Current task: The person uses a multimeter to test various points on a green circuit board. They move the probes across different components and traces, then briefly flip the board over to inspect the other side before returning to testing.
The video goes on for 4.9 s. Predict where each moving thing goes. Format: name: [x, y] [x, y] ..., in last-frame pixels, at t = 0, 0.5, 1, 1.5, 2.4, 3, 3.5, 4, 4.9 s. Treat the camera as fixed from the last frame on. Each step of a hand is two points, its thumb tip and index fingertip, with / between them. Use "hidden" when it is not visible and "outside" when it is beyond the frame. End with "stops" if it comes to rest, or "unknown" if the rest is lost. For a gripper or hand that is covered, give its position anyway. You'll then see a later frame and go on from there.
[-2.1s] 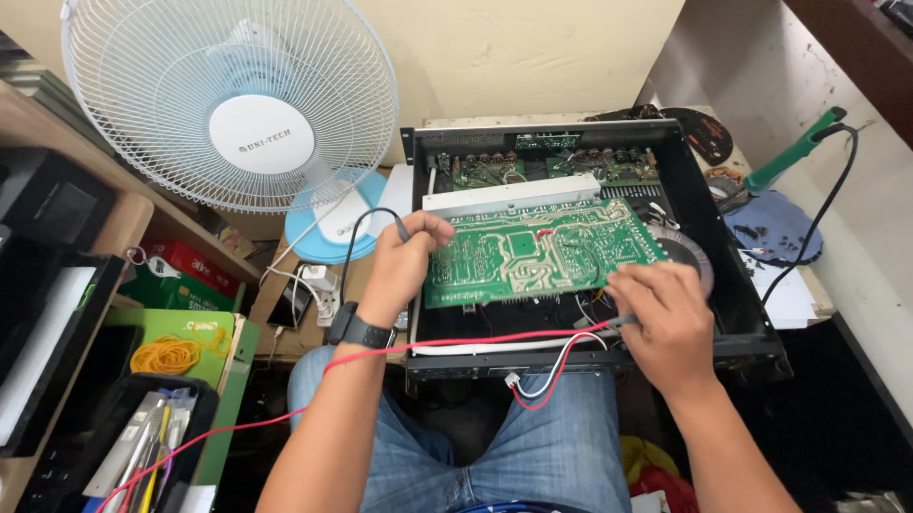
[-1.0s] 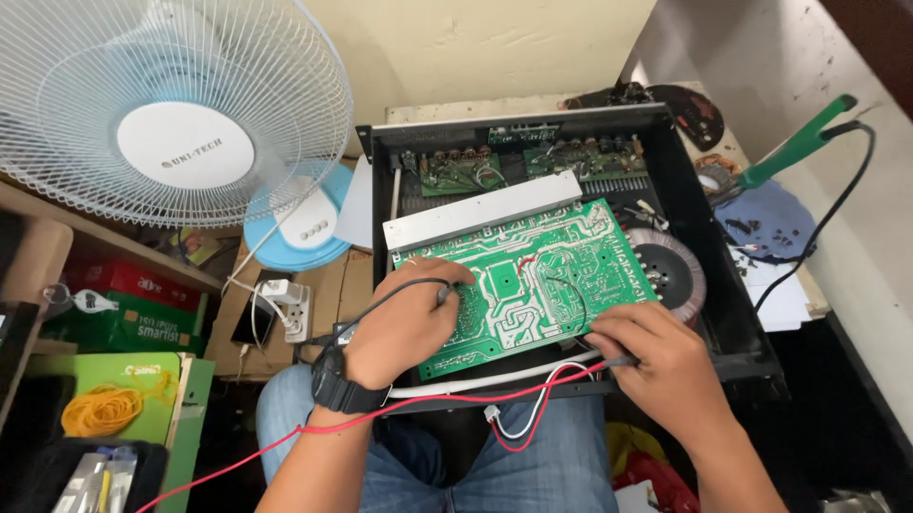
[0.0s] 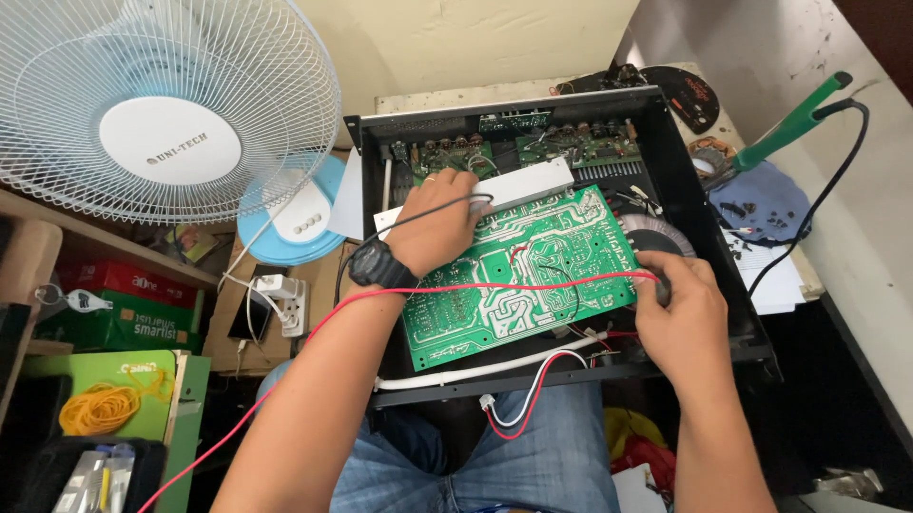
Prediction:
green circuit board with metal heatsink: [508, 264] [528, 258] [537, 269] [535, 276] [535, 275] [549, 281] stops
red multimeter probe: [660, 285] [704, 308] [709, 343] [714, 326] [693, 332] [559, 419] [563, 361] [574, 378] [537, 285]
black multimeter probe: [481, 200] [490, 209] [516, 216] [509, 224] [473, 221] [481, 438] [492, 312] [522, 345] [407, 248]
left hand: [480, 210]/[472, 182] [489, 194]/[484, 182] [522, 205]/[515, 190] [513, 213]/[513, 193] [506, 198]/[514, 175] [515, 400]/[519, 337] [543, 407]/[558, 405] [525, 512]/[540, 502] [433, 250]/[429, 236]
right hand: [641, 283]/[639, 257] [686, 281]/[670, 260] [687, 322]/[668, 306] [693, 317]/[678, 303] [666, 315]/[674, 289] [532, 400]/[521, 371] [519, 321]/[514, 309] [522, 346]/[514, 335] [509, 280]/[504, 271]

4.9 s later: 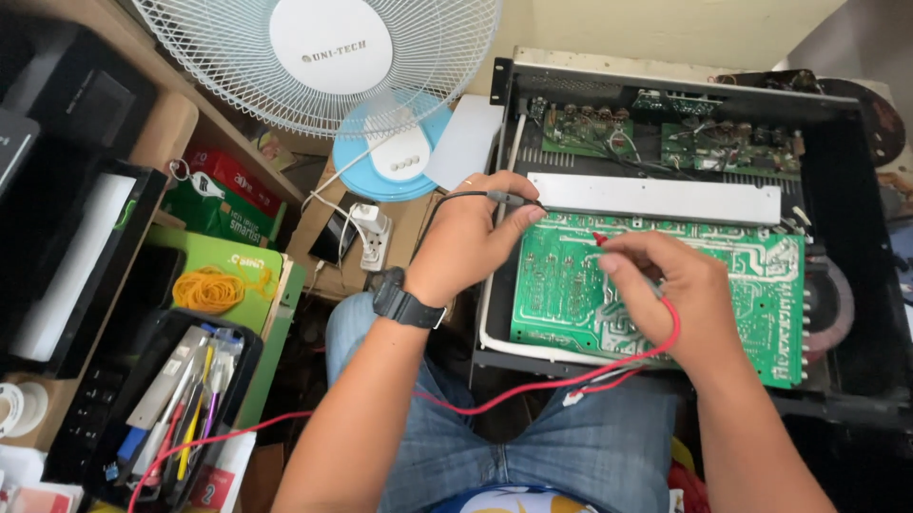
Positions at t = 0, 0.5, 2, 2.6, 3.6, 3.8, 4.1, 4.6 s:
red multimeter probe: [636, 271] [655, 250] [598, 239] stops
black multimeter probe: [511, 200] [499, 201] [485, 229] [484, 230] [484, 231] [485, 233] [490, 235] [494, 235]
left hand: [537, 208]/[537, 193] [520, 209]/[520, 208] [506, 225]/[504, 219] [506, 225]/[504, 217] [505, 227]/[506, 220] [506, 228]/[507, 221] [510, 230]/[511, 226] [513, 236]/[514, 233]
right hand: [606, 258]/[603, 249] [634, 240]/[625, 236] [588, 241]/[575, 231] [587, 244]/[573, 232] [585, 241]/[574, 229] stops

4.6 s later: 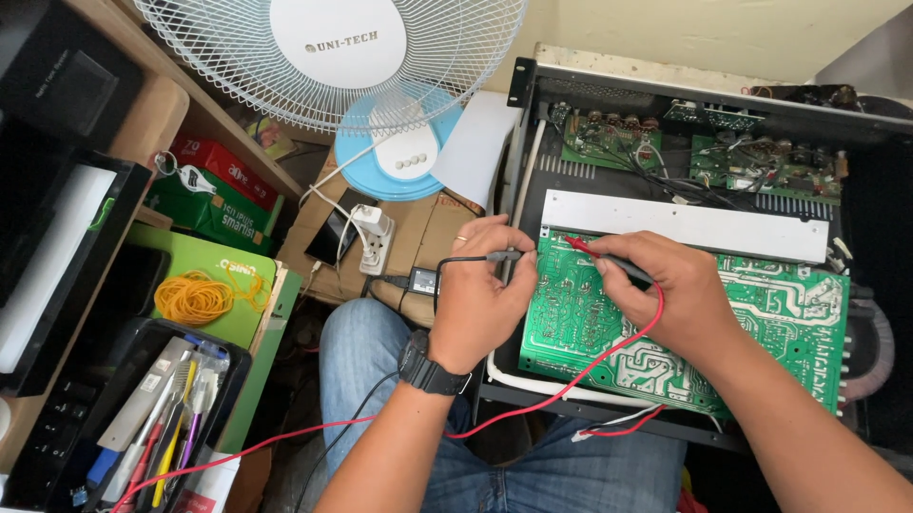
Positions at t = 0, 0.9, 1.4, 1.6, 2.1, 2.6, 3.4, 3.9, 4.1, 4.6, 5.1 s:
red multimeter probe: [616, 262] [614, 261] [614, 260] [614, 262] [617, 262] [616, 260] [629, 260] [658, 271] [653, 271] [649, 270] [646, 270]
black multimeter probe: [506, 255] [509, 254] [509, 255] [509, 255] [508, 255] [508, 254] [508, 254] [521, 236] stops
left hand: [527, 257]/[528, 255] [528, 257]/[531, 253] [527, 258]/[530, 254] [527, 258]/[530, 254] [527, 258]/[529, 253] [527, 258]/[530, 254] [528, 257]/[529, 253] [542, 239]/[542, 229] stops
right hand: [601, 261]/[590, 252] [600, 262]/[588, 253] [601, 259]/[590, 250] [601, 259]/[590, 250] [603, 258]/[591, 250] [602, 260]/[589, 249] [614, 258]/[603, 248] [646, 266]/[632, 259] [641, 268]/[627, 262] [637, 268]/[627, 259] [634, 268]/[622, 260]

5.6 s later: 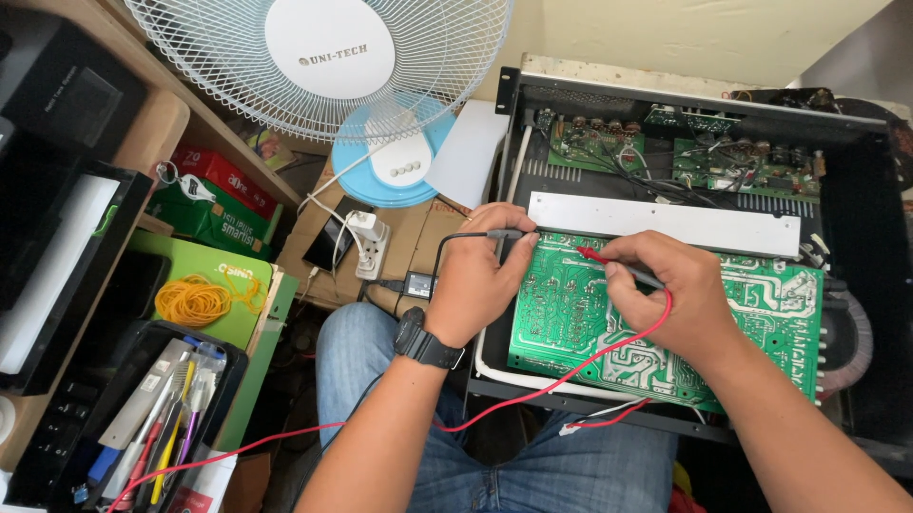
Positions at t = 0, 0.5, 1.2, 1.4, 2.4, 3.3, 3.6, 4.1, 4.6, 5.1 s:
red multimeter probe: [626, 269] [627, 269] [626, 269] [624, 267] [621, 266] [624, 265] [621, 265] [622, 263] [648, 267] [631, 268]
right hand: [613, 265]/[602, 261] [617, 266]/[604, 262] [613, 265]/[602, 261] [611, 264]/[601, 257] [606, 262]/[597, 255] [610, 262]/[600, 254] [607, 261]/[596, 255] [607, 260]/[599, 252] [632, 261]/[621, 258] [610, 267]/[608, 264]

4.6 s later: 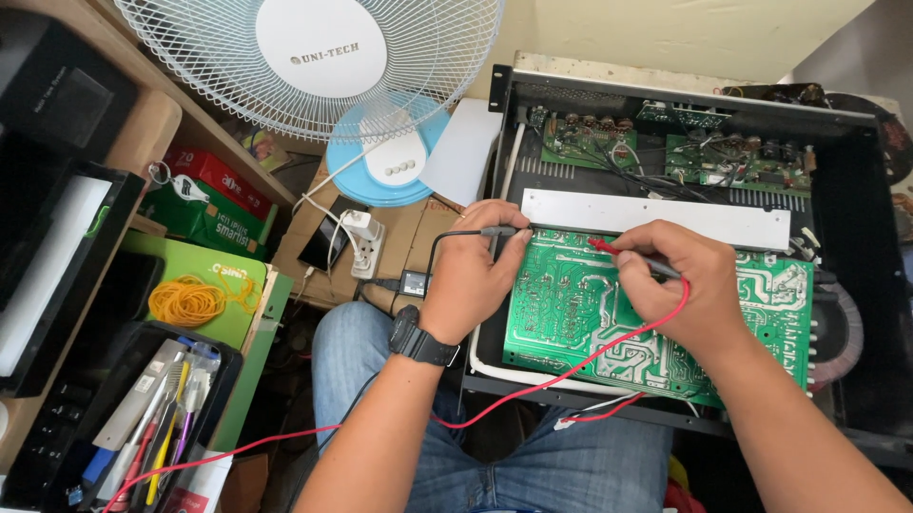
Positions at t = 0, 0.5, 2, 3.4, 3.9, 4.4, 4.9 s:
red multimeter probe: [642, 262] [625, 263] [620, 263] [597, 263] stops
right hand: [626, 256]/[616, 254] [605, 262]/[602, 259] [599, 259]/[597, 255] [580, 264]/[572, 255] stops

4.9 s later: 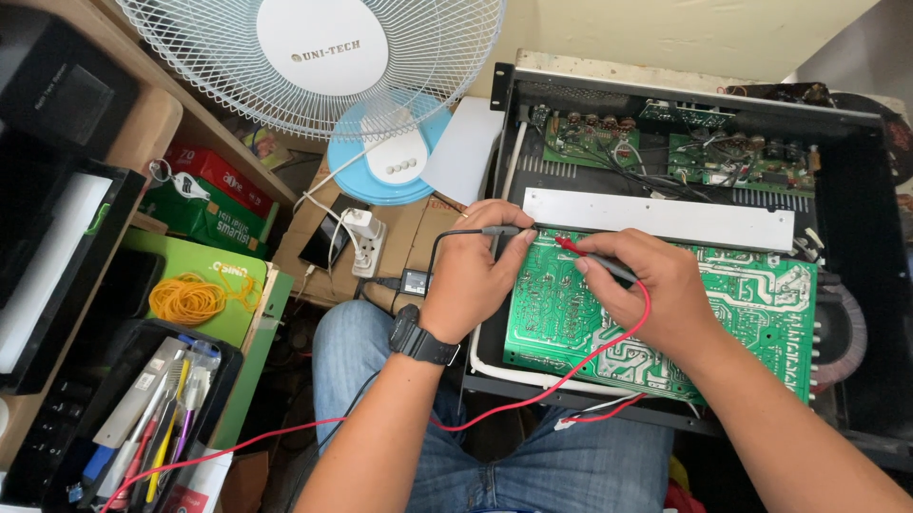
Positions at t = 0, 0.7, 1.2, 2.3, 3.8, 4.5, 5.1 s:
red multimeter probe: [601, 261] [600, 261] [600, 261] [640, 269] [636, 268] [626, 265] [627, 262]
black multimeter probe: [505, 231] [505, 231] [505, 231] [510, 228] [523, 231] [508, 226] [510, 226]
left hand: [527, 232]/[529, 226] [527, 232]/[528, 226] [527, 231]/[528, 225] [533, 233]/[533, 225] [548, 236]/[552, 224] [529, 226]/[530, 221] [530, 229]/[534, 225]
right hand: [583, 261]/[576, 252] [582, 260]/[576, 253] [582, 261]/[576, 252] [620, 268]/[615, 256] [620, 261]/[616, 258] [610, 259]/[605, 253] [612, 262]/[606, 253]

